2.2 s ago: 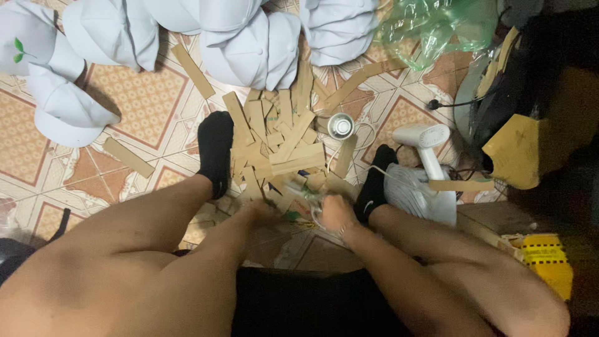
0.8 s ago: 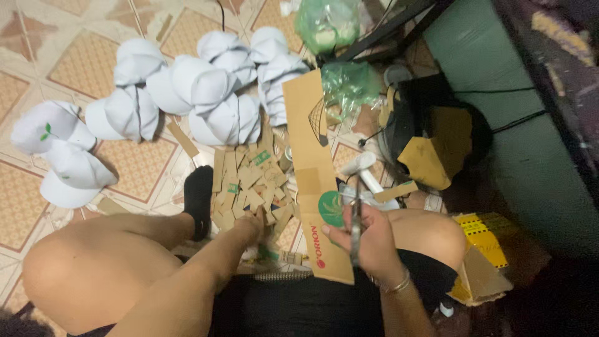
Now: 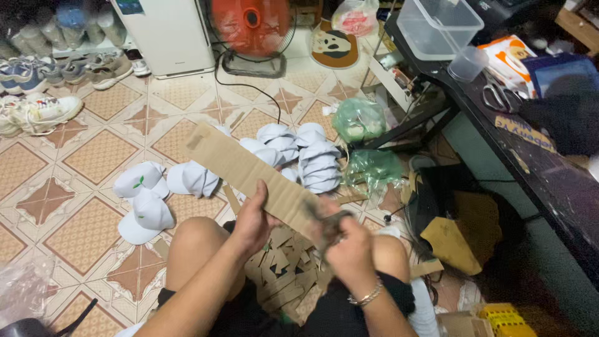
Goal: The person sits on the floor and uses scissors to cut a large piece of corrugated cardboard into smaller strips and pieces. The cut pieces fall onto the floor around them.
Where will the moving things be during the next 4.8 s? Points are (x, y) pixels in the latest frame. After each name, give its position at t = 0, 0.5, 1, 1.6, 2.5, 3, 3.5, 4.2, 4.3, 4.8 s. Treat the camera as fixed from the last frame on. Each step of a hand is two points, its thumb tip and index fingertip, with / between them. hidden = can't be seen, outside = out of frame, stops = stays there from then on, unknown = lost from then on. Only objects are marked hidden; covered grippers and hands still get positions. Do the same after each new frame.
large metal scissors: (323, 225) (372, 188) (361, 186) (411, 171) (320, 177) stops
long brown cardboard strip: (255, 178) (259, 150) (294, 112) (371, 146) (306, 122) (314, 134) (314, 136) (315, 136) (311, 136) (322, 146)
left hand: (258, 182)/(278, 172) (264, 150)/(282, 152) (295, 165)/(296, 161) (296, 177)/(303, 160) (265, 136)/(265, 132) (281, 148)/(279, 140) (283, 148)/(280, 144) (284, 150)/(284, 147) (287, 151)/(285, 149) (296, 161)/(292, 163)
right hand: (316, 233)/(321, 221) (343, 198)/(358, 201) (331, 203)/(345, 210) (371, 154)/(385, 176) (319, 189)/(314, 212) (319, 187)/(312, 212) (319, 188)/(306, 214) (319, 188)/(303, 216) (316, 189)/(304, 217) (328, 181)/(307, 217)

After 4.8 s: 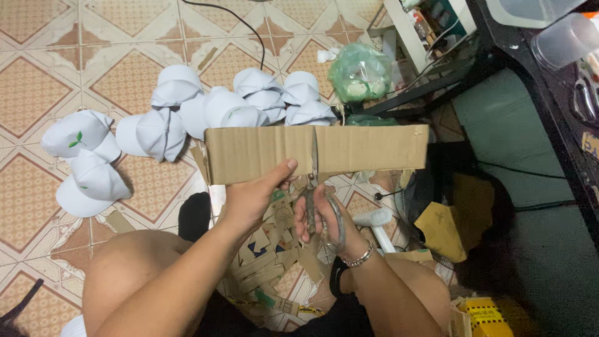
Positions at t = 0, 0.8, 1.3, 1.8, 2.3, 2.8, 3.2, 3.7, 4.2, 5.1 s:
large metal scissors: (314, 182) (321, 184) (293, 224) (332, 192) (332, 195) (389, 209) (343, 181) (345, 177) (364, 173) (311, 189)
long brown cardboard strip: (316, 152) (321, 154) (273, 205) (274, 184) (272, 199) (243, 190) (277, 156) (271, 168) (286, 171) (299, 136)
left hand: (291, 165)/(287, 168) (285, 178)/(287, 171) (322, 203)/(313, 158) (277, 170)/(282, 147) (281, 207)/(284, 192) (250, 190)/(251, 176) (270, 140)/(276, 135) (279, 158)/(288, 144) (251, 139)/(270, 125) (232, 138)/(232, 116)
right hand: (322, 185)/(301, 221) (327, 181)/(302, 214) (306, 228)/(300, 270) (337, 194)/(337, 234) (330, 204)/(343, 236) (379, 223)/(389, 226) (311, 201)/(332, 208) (308, 194)/(330, 203) (323, 181)/(345, 193) (302, 196)/(291, 214)

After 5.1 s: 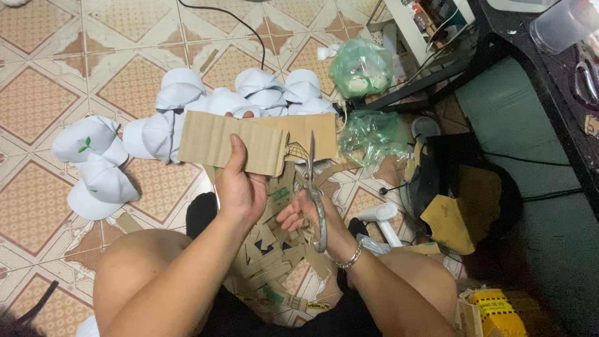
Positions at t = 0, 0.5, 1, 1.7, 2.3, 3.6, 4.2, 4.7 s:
large metal scissors: (312, 185) (346, 180) (379, 175) (359, 174) (371, 177) (313, 186) (305, 183) (312, 185)
long brown cardboard strip: (298, 133) (274, 177) (298, 149) (276, 107) (274, 129) (280, 187) (276, 185) (283, 197)
cardboard piece with red ORION logo: (233, 143) (209, 126) (175, 127) (292, 154) (311, 156) (276, 125) (266, 124) (283, 138)
left hand: (230, 137)/(231, 116) (210, 119)/(227, 110) (176, 116)/(192, 102) (284, 152)/(287, 151) (303, 167)/(302, 166) (279, 148)/(280, 153) (270, 139)/(272, 153) (286, 152)/(284, 161)
right hand: (303, 193)/(293, 211) (312, 187)/(325, 201) (333, 180)/(354, 189) (316, 185)/(334, 192) (326, 177)/(347, 187) (311, 201)/(311, 214) (300, 199)/(311, 225) (309, 197)/(313, 226)

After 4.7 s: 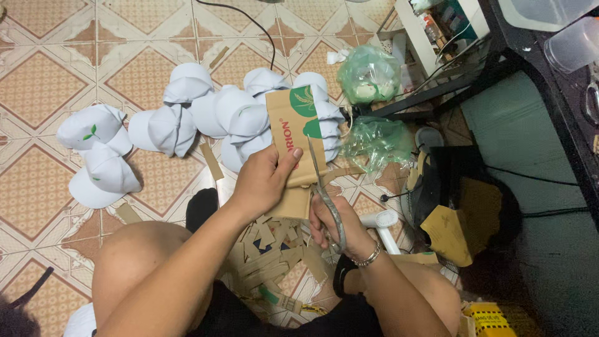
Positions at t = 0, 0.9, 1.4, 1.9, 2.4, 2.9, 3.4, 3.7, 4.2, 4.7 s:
large metal scissors: (320, 185) (324, 184) (326, 191) (326, 193) (319, 190) (325, 187) (337, 178) (333, 192) (315, 196) (321, 204)
long brown cardboard strip: (293, 195) (290, 212) (302, 126) (308, 127) (303, 126) (311, 136) (282, 122) (222, 97) (242, 113) (261, 118)
cardboard piece with red ORION logo: (296, 137) (309, 154) (306, 178) (307, 184) (301, 182) (303, 191) (295, 168) (300, 185) (248, 256) (248, 256)
left hand: (299, 150)/(295, 159) (306, 169)/(294, 185) (301, 162)/(296, 172) (304, 169)/(299, 176) (300, 163)/(289, 177) (304, 174)/(294, 184) (291, 152)/(287, 163) (244, 121)/(231, 91) (251, 122)/(222, 106) (257, 125)/(250, 108)
right hand: (317, 196)/(319, 226) (320, 192)/(318, 224) (323, 193)/(310, 218) (329, 194)/(307, 225) (310, 193)/(300, 222) (321, 193)/(305, 212) (307, 202)/(310, 199) (316, 201)/(324, 210) (310, 212)/(305, 224) (313, 215)/(311, 226)

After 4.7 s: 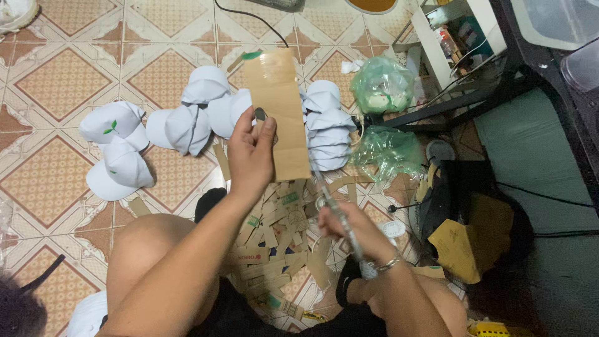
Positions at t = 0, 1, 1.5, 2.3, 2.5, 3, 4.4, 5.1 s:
large metal scissors: (331, 204) (379, 167) (334, 184) (337, 184) (340, 182) (339, 185) (319, 194) (317, 195)
long brown cardboard strip: (278, 114) (301, 150) (286, 140) (290, 150) (293, 151) (287, 149) (297, 123) (291, 124)
left hand: (274, 122)/(268, 105) (311, 163)/(311, 162) (303, 153)/(302, 154) (308, 162)/(306, 166) (310, 163)/(307, 167) (310, 164)/(306, 169) (286, 146)/(275, 118) (287, 136)/(283, 129)
right hand: (323, 214)/(320, 225) (354, 174)/(344, 179) (334, 194)/(316, 211) (335, 188)/(320, 221) (343, 186)/(319, 218) (333, 188)/(325, 222) (317, 204)/(302, 228) (308, 210)/(309, 236)

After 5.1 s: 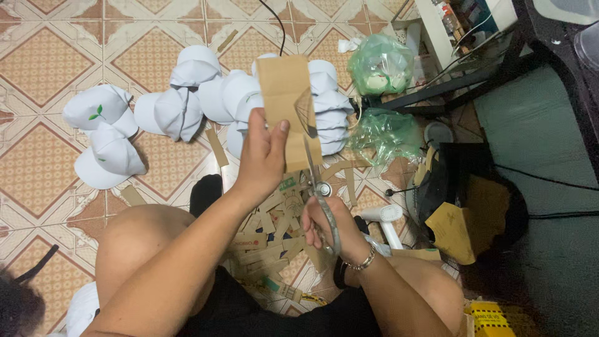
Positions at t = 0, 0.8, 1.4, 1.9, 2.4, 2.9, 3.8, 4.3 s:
large metal scissors: (315, 185) (327, 187) (337, 177) (344, 179) (369, 153) (303, 198) (308, 189) (309, 188)
long brown cardboard strip: (289, 112) (316, 137) (327, 153) (328, 168) (313, 146) (276, 106) (298, 123) (308, 127)
left hand: (285, 124)/(280, 117) (308, 148)/(301, 138) (320, 168)/(317, 151) (327, 178)/(320, 155) (313, 153)/(307, 155) (278, 112)/(267, 140) (292, 128)/(292, 154) (298, 134)/(298, 160)
right hand: (306, 200)/(308, 227) (316, 193)/(309, 221) (336, 181)/(310, 204) (345, 169)/(309, 188) (369, 158)/(342, 185) (298, 209)/(292, 229) (303, 198)/(299, 229) (305, 193)/(299, 226)

